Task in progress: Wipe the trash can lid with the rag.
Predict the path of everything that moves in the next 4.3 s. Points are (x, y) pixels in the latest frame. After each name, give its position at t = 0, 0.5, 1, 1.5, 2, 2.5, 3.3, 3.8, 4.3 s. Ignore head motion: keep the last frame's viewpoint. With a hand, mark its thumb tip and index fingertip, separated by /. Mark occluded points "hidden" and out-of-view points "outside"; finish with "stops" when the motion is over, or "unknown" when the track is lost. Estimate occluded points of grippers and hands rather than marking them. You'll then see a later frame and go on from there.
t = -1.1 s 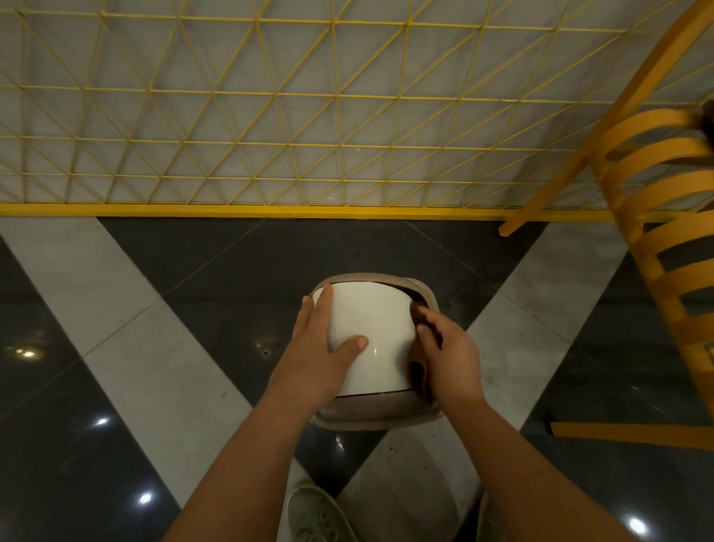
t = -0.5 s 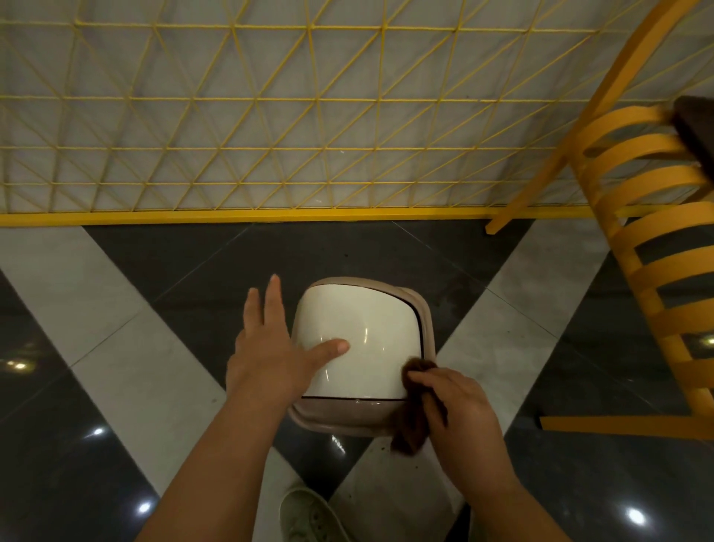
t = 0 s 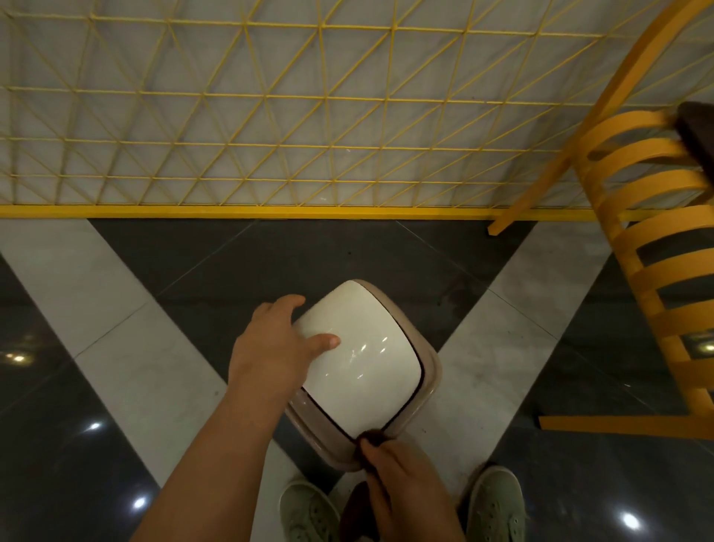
small trash can with white swing lid: (359, 369) (358, 368) (364, 369) (370, 369) (369, 369) (362, 368) (365, 360) (378, 327) (376, 327)
dark brown rag: (364, 481) (424, 400) (401, 433) (372, 316) (403, 323) (424, 415) (432, 386) (440, 354) (442, 355)
left hand: (336, 332)/(301, 293) (338, 373)/(309, 296) (340, 374)/(315, 296) (339, 372)/(277, 276) (351, 367)/(317, 288) (350, 364)/(321, 285) (306, 372)/(321, 347) (324, 353)/(326, 300) (337, 356)/(323, 302)
right hand: (361, 496)/(355, 453) (434, 386)/(432, 362) (404, 430)/(391, 407) (313, 356)/(297, 332) (406, 274)/(397, 269) (428, 403)/(440, 365) (446, 343)/(438, 319) (453, 312)/(450, 289) (464, 319)/(461, 294)

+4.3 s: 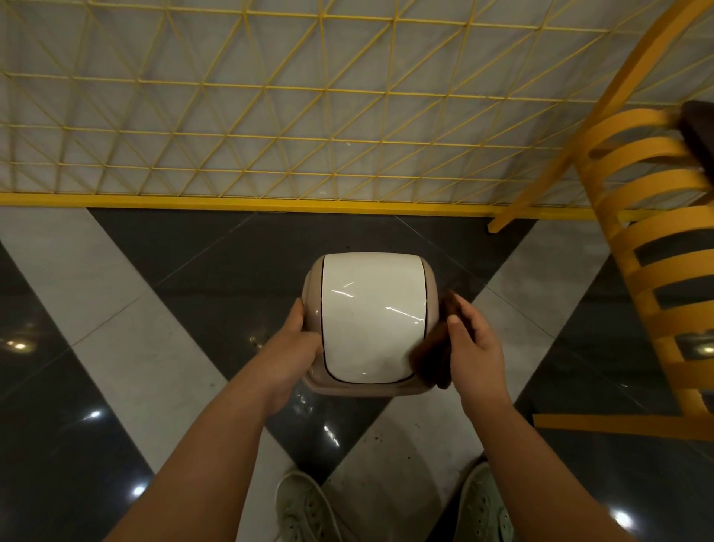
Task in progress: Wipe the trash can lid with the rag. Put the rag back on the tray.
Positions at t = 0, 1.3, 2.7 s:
small trash can with white swing lid: (371, 322) (333, 313) (333, 313)
dark brown rag: (435, 351) (538, 280) outside
left hand: (330, 349)/(318, 295) (507, 244)/(506, 248) outside
right hand: (458, 315)/(456, 290) (591, 250)/(554, 250) outside

